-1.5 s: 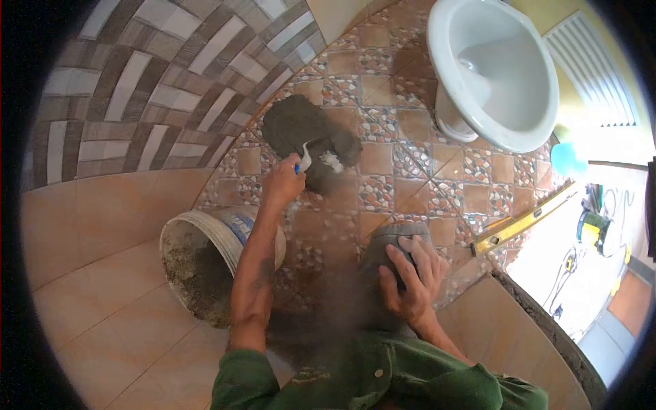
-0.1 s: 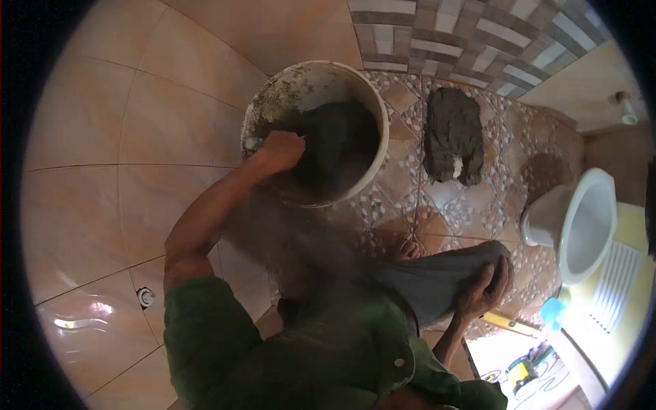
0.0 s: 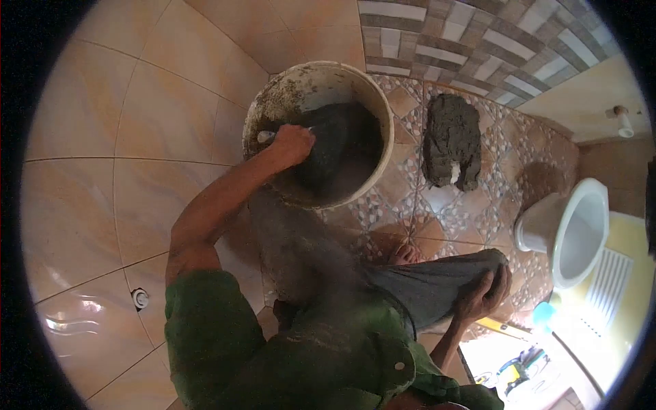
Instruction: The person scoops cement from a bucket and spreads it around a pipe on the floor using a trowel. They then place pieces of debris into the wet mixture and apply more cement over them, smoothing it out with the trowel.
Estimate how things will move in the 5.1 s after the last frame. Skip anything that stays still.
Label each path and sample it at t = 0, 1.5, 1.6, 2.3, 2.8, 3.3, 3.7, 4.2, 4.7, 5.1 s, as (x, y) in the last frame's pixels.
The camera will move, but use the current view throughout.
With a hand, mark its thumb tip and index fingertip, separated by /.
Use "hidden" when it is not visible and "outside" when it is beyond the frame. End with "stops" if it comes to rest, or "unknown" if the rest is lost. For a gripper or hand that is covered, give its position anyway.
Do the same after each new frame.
trowel with blue handle: (310, 130) (311, 159) (333, 157) (343, 157) (323, 153) (402, 200) (452, 190) (442, 188) (450, 191) (416, 211)
left hand: (300, 146)/(299, 144) (309, 162)/(297, 170) (327, 163)/(320, 162) (347, 164)/(336, 165) (324, 151)/(310, 168) (391, 198)/(381, 209) (449, 200)/(440, 195) (434, 198)/(437, 183) (440, 202)/(444, 188) (410, 221)/(412, 206)
right hand: (492, 275)/(503, 266) (494, 265)/(505, 254) (493, 266)/(504, 255) (493, 275)/(504, 265) (486, 259)/(498, 249) (489, 273)/(500, 264) (490, 288)/(503, 281) stops

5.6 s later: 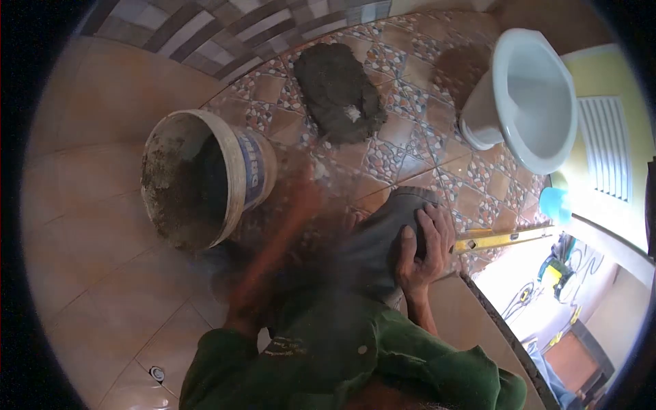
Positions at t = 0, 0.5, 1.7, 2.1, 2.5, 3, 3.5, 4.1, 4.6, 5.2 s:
trowel with blue handle: (319, 168) (343, 156) (322, 74) (328, 92) (316, 60) (313, 63) (304, 51) (336, 69) (292, 76) (291, 90)
left hand: (324, 183)/(311, 167) (356, 165)/(339, 153) (325, 86)/(314, 79) (325, 98)/(321, 89) (315, 68)/(309, 59) (310, 70)/(303, 60) (308, 59)/(296, 51) (340, 82)/(337, 72) (301, 78)/(298, 84) (294, 100)/(281, 85)
right hand: (411, 231)/(421, 213) (419, 226)/(426, 207) (422, 158)/(443, 161) stops

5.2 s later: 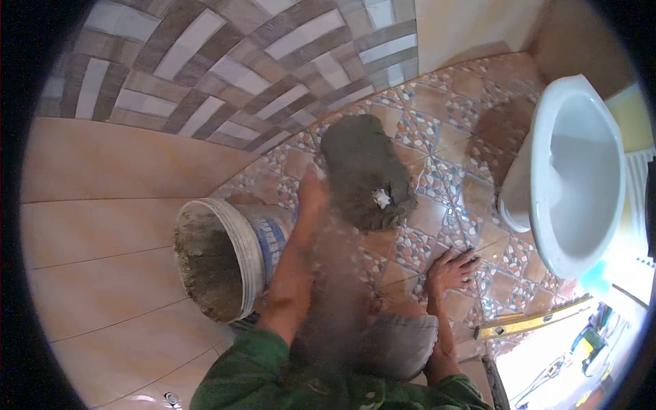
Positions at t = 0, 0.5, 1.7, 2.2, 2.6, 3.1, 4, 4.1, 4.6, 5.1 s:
trowel with blue handle: (319, 170) (324, 175) (331, 209) (334, 234) (363, 255) (375, 254) (331, 162) (331, 168) (339, 160) (350, 178)
left hand: (321, 181)/(308, 164) (326, 185)/(316, 166) (333, 223)/(326, 203) (336, 247)/(329, 231) (367, 262)/(357, 246) (386, 260)/(369, 244) (339, 170)/(325, 157) (339, 174)/(323, 160) (349, 164)/(331, 156) (359, 191)/(347, 176)

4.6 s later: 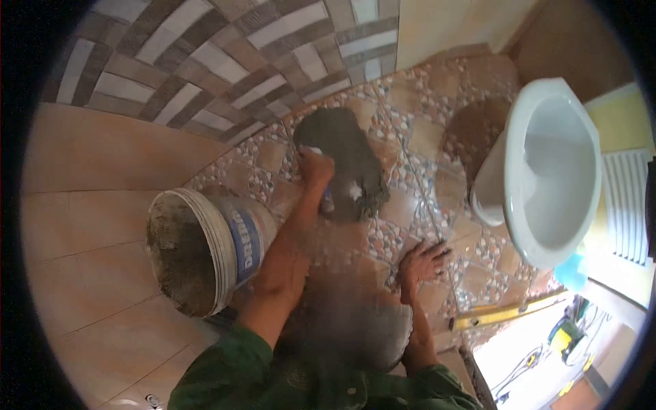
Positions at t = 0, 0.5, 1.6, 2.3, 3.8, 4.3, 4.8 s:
trowel with blue handle: (313, 152) (323, 170) (332, 166) (345, 202) (328, 243) (307, 229) (332, 185)
left hand: (323, 156)/(304, 148) (332, 183)/(320, 168) (333, 181)/(327, 159) (343, 216)/(341, 192) (341, 258)/(333, 250) (312, 239)/(300, 224) (316, 207)/(319, 200)

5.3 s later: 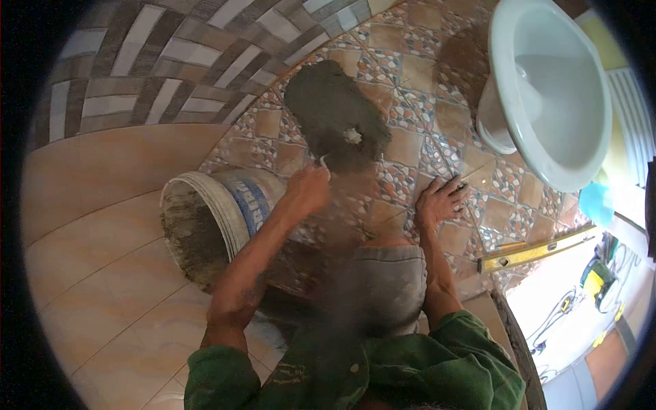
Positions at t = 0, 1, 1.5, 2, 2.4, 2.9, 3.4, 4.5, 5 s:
trowel with blue handle: (324, 164) (316, 148) (316, 177) (318, 150) (321, 129) (320, 131) (308, 143) (323, 167) (350, 160)
left hand: (319, 185)/(318, 181) (309, 173)/(309, 167) (319, 201)/(311, 177) (299, 164)/(308, 145) (304, 136)/(315, 122) (308, 138)/(316, 123) (304, 152)/(297, 144) (322, 189)/(319, 180) (361, 161)/(363, 169)

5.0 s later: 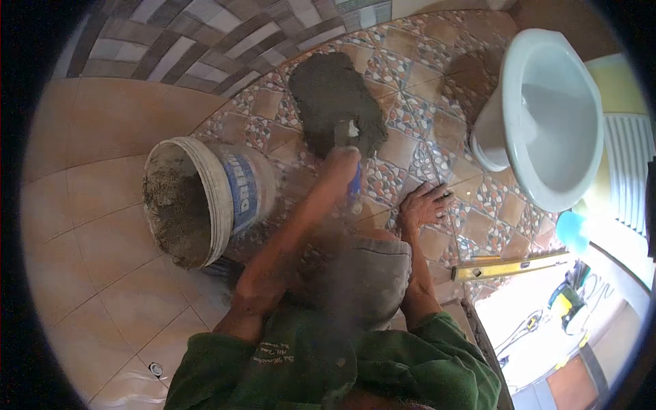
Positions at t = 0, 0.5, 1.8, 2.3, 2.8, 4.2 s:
trowel with blue handle: (348, 151) (347, 151) (334, 164) (293, 228) (288, 205) (287, 242)
crumpled white plastic wad: (353, 129) (353, 129) (353, 129) (353, 129) hidden (339, 130)
left hand: (359, 153)/(359, 161) (354, 156)/(351, 163) (337, 185)/(332, 171) (298, 243)/(291, 228) (301, 214)/(288, 193) (288, 250)/(277, 235)
right hand: (428, 185)/(448, 186) (428, 184)/(448, 185) (427, 184)/(447, 185) (365, 130)/(370, 122) (349, 124)/(353, 119) (336, 129)/(347, 123)

